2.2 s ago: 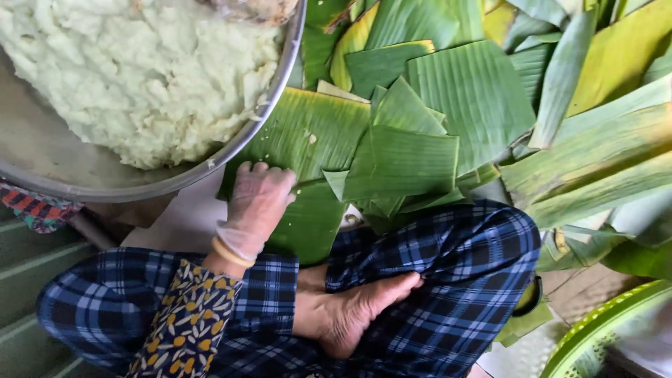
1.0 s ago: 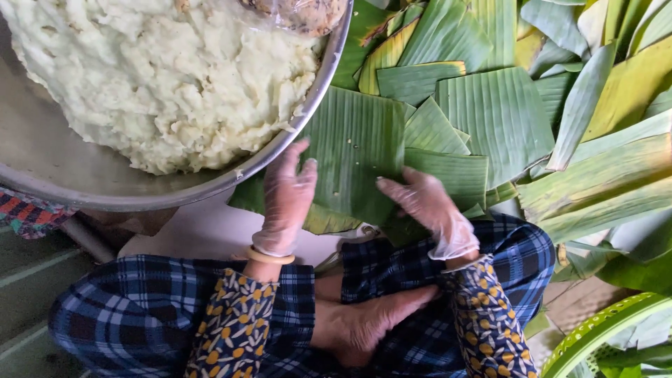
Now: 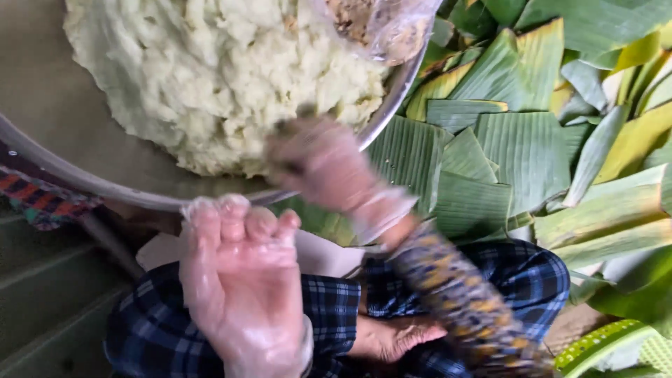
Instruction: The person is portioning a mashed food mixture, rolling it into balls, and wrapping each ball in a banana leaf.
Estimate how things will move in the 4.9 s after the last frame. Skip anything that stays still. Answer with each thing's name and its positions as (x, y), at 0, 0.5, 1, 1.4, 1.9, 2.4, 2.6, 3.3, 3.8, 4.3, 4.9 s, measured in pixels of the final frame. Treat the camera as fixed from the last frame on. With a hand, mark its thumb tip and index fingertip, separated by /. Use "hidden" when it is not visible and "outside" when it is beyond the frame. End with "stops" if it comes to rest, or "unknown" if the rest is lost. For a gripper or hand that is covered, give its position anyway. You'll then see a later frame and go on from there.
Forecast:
pale dough portion: hidden hidden (284, 143) (308, 127) (293, 140) (314, 143) (316, 145) (325, 149) (326, 150) (337, 142) (330, 135)
left hand: (198, 235)/(208, 211) (184, 177)/(195, 166) (252, 131)/(275, 112) (300, 119)/(302, 103) (270, 136)/(267, 116) (308, 141)/(299, 110) (251, 125)/(295, 79) (305, 117)/(304, 97) (320, 128)/(316, 112) (326, 122)/(322, 102) (302, 120)/(323, 97)
right hand: (292, 149)/(294, 153) (260, 175)/(280, 180) (318, 159)/(286, 130) (331, 141)/(320, 120) (330, 148)/(335, 151) (301, 139)/(306, 133) (318, 154)/(306, 126) (316, 137)/(312, 130) outside outside (364, 24)/(338, 28)

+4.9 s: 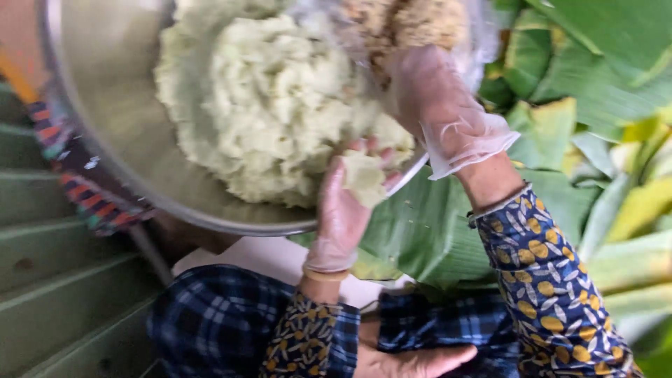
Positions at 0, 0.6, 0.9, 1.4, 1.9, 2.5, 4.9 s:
pale dough portion: (363, 176) (361, 177) (367, 169) (357, 182) (367, 189) (368, 199) (419, 222)
left hand: (342, 162)/(360, 145) (348, 152)/(354, 135) (356, 153)/(350, 136) (335, 161)/(337, 142) (330, 165)/(338, 138) (359, 176)/(355, 149) (411, 215)/(421, 194)
right hand: (401, 92)/(378, 91) (361, 174)/(355, 161) (368, 177)/(362, 163) (370, 185)/(372, 152) (382, 188)/(372, 162) (376, 222)/(392, 178) (425, 213)/(421, 198)

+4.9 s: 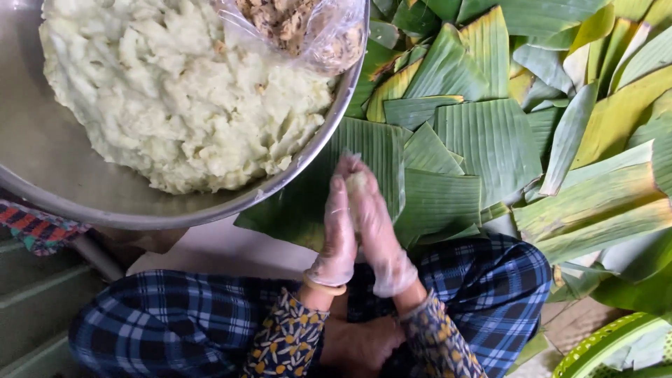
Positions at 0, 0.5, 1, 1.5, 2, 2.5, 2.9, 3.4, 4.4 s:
square banana leaf piece: (365, 158) (365, 158) (361, 181) (380, 183) (401, 208) (374, 199) (368, 203) (367, 196) (409, 191)
pale dough portion: (355, 186) (380, 179) (422, 184) (375, 190) (361, 203) (345, 216) (343, 217) hidden hidden
left hand: (337, 180)/(348, 155) (313, 167)/(303, 154) (336, 176)/(318, 163) (346, 174)/(333, 166) (341, 173)/(353, 176) (339, 188)/(351, 186) (323, 181)/(352, 189) (333, 195)/(338, 183) (398, 191)/(381, 153)
right hand: (364, 175)/(359, 160) (369, 178)/(374, 162) (425, 173)/(424, 159) (381, 173)/(379, 162) (337, 221)/(339, 187) (350, 244)/(344, 192) (359, 253)/(365, 210) (345, 244)/(337, 205) (380, 203)/(375, 214)

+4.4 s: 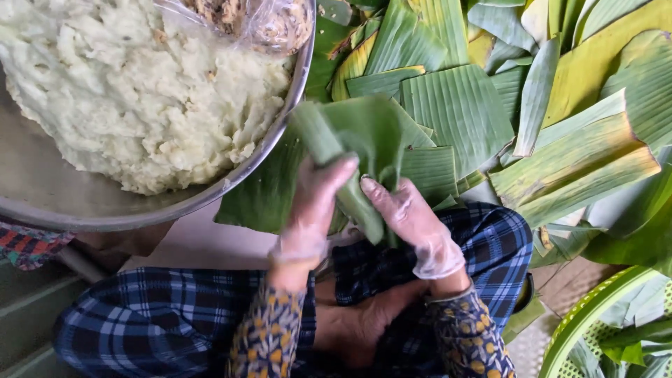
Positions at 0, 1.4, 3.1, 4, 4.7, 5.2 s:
square banana leaf piece: (352, 158) (292, 147) hidden hidden hidden hidden
rectangular banana leaf piece: (428, 173) (428, 173) (401, 142) (350, 146) (250, 133) (250, 133)
left hand: (360, 167)/(344, 133) (277, 136)/(287, 137) (363, 136)/(361, 131) (327, 140)/(325, 127) (124, 212)/(129, 200) (105, 232)/(92, 221)
right hand: (348, 183)/(346, 195) (368, 174)/(374, 157) unknown

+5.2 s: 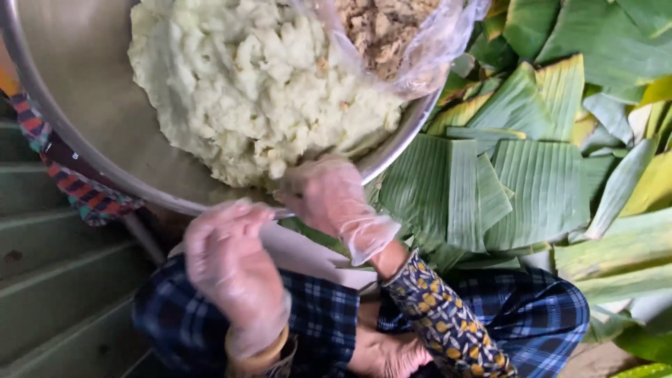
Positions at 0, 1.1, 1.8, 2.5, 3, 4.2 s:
pale dough portion: hidden (341, 171) (322, 177) (339, 167) (347, 166) (326, 161)
left hand: (237, 229)/(230, 217) (320, 136)/(326, 134) (303, 159)/(324, 120) (305, 140)/(329, 108) (331, 143)/(340, 133) (304, 139)/(333, 113)
right hand: (274, 196)/(284, 180) (348, 167)/(335, 155) (319, 186)/(320, 161) (365, 155)/(357, 144) (418, 43)/(370, 21) (327, 167)/(320, 161)

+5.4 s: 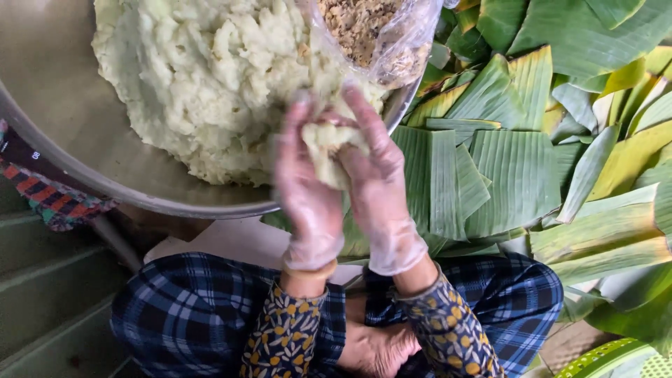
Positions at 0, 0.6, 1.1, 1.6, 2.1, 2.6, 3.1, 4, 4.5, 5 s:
rectangular banana leaf piece: (428, 181) (428, 181) (428, 181) (428, 181) (442, 176) (442, 173) (447, 209) (431, 217) (427, 187) (477, 199)
pale dough portion: (330, 150) (329, 172) (291, 174) (415, 191) (411, 188) (409, 191) (406, 195) (393, 206) (391, 199) (422, 202)
left hand: (288, 139)/(297, 101) (318, 135)/(320, 111) (267, 139)/(253, 123) (383, 163)/(379, 158) (401, 157)/(388, 156) (395, 145)/(404, 149) (410, 140)/(408, 142) (375, 163)/(392, 153) (391, 147)/(399, 158) (421, 150)/(431, 165)
right hand: (320, 165)/(334, 114) (332, 171)/(339, 131) (334, 164)/(323, 142) (429, 166)/(424, 162) (414, 168)/(412, 158) (390, 182)/(400, 149) (406, 185)/(406, 157) (389, 145)/(420, 72) (397, 226)/(397, 186) (422, 201)/(453, 162)

